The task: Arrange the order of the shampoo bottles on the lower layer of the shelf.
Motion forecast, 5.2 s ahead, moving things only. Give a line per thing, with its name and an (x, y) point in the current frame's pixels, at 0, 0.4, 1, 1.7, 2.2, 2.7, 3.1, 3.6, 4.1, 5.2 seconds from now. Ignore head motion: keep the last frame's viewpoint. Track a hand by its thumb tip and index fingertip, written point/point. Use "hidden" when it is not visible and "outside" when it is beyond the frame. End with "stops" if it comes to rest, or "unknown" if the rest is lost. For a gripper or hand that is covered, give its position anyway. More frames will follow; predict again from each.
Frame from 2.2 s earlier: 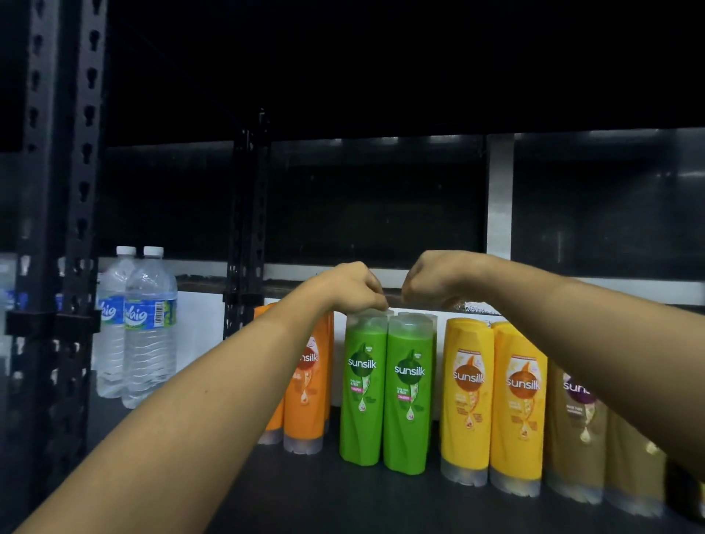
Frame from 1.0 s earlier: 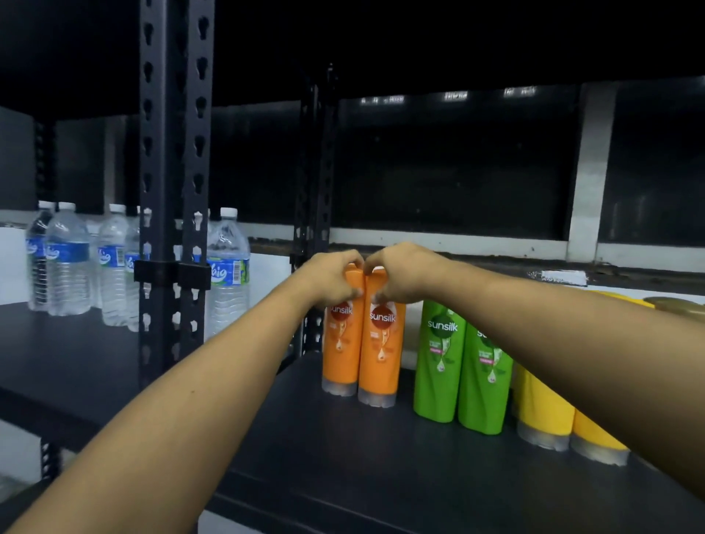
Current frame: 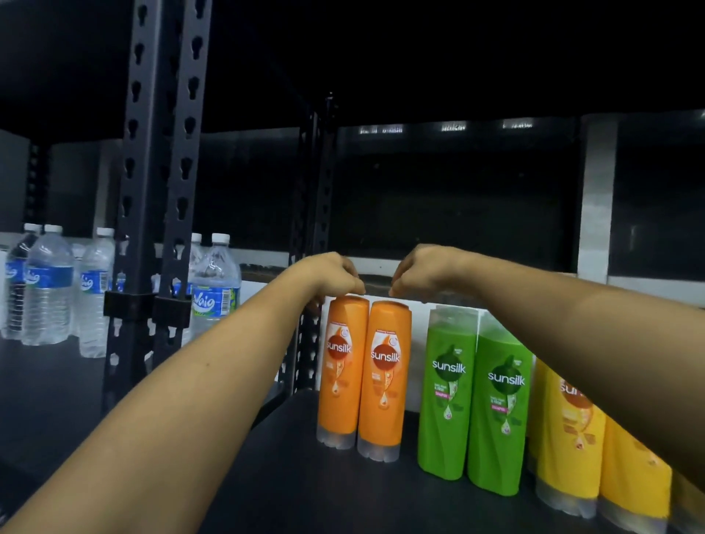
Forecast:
left hand: (364, 293)/(357, 281) (370, 302)/(358, 293) (377, 296)/(367, 293) (363, 308)/(350, 271) (348, 390)/(333, 347) (344, 411)/(334, 358) (345, 412)/(338, 380) (381, 515)/(378, 482) (446, 492)/(428, 462) (460, 436)/(438, 395)
right hand: (389, 294)/(397, 288) (376, 307)/(388, 305) (381, 304)/(394, 303) (404, 324)/(400, 296) (365, 440)/(392, 411) (376, 434)/(401, 406) (379, 438)/(399, 424) outside/(422, 505) outside/(481, 503) (506, 455)/(533, 413)

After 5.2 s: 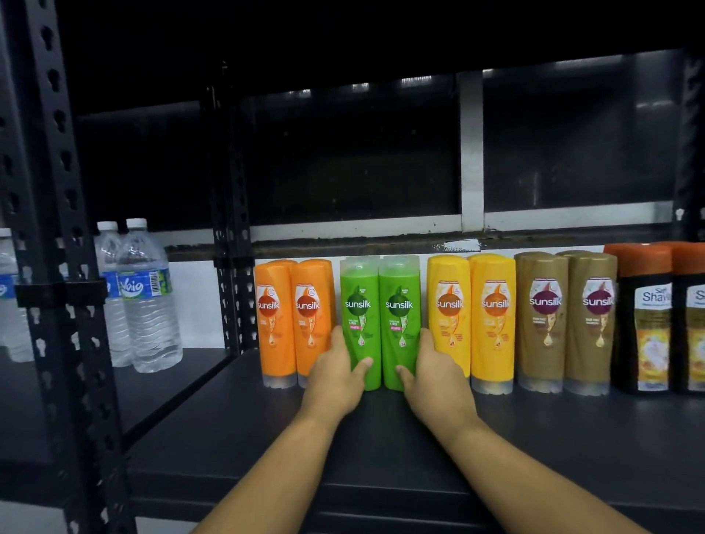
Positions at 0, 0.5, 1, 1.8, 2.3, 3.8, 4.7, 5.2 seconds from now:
left hand: (369, 356)/(351, 329) (362, 350)/(345, 342) (427, 400)/(424, 398) (464, 378)/(447, 382) (470, 353)/(429, 298) (589, 440)/(568, 402) (572, 334)/(543, 304) (571, 338)/(528, 284)
right hand: (401, 362)/(420, 328) (400, 363)/(421, 373) (456, 427)/(455, 415) (507, 392)/(506, 368) (501, 372)/(522, 321) (620, 445)/(612, 433) (620, 396)/(619, 358) (596, 372)/(611, 339)

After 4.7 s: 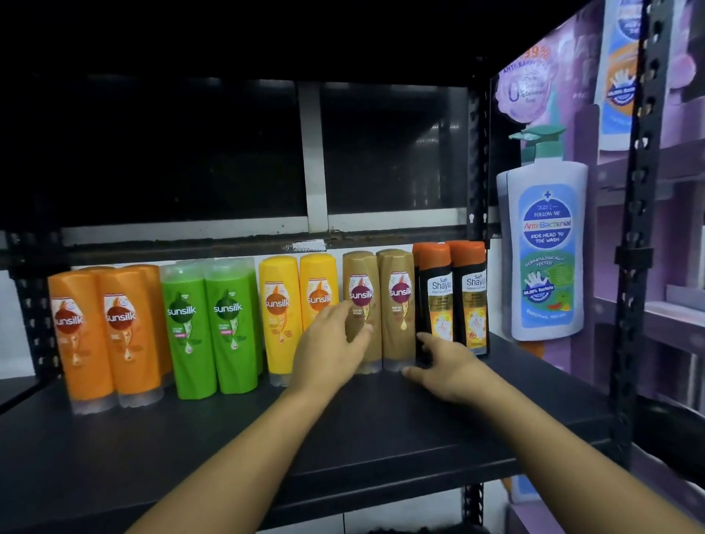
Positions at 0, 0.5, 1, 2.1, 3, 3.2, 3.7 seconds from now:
left hand: (370, 321)/(354, 297) (375, 324)/(341, 280) (375, 332)/(338, 285) (390, 348)/(387, 319) (440, 391)/(429, 371) (445, 342)/(428, 324) (438, 330)/(424, 329)
right hand: (403, 369)/(412, 337) (400, 351)/(414, 322) (399, 349)/(410, 324) (400, 360)/(409, 357) (452, 389)/(453, 357) (467, 339)/(479, 315) (472, 341)/(478, 314)

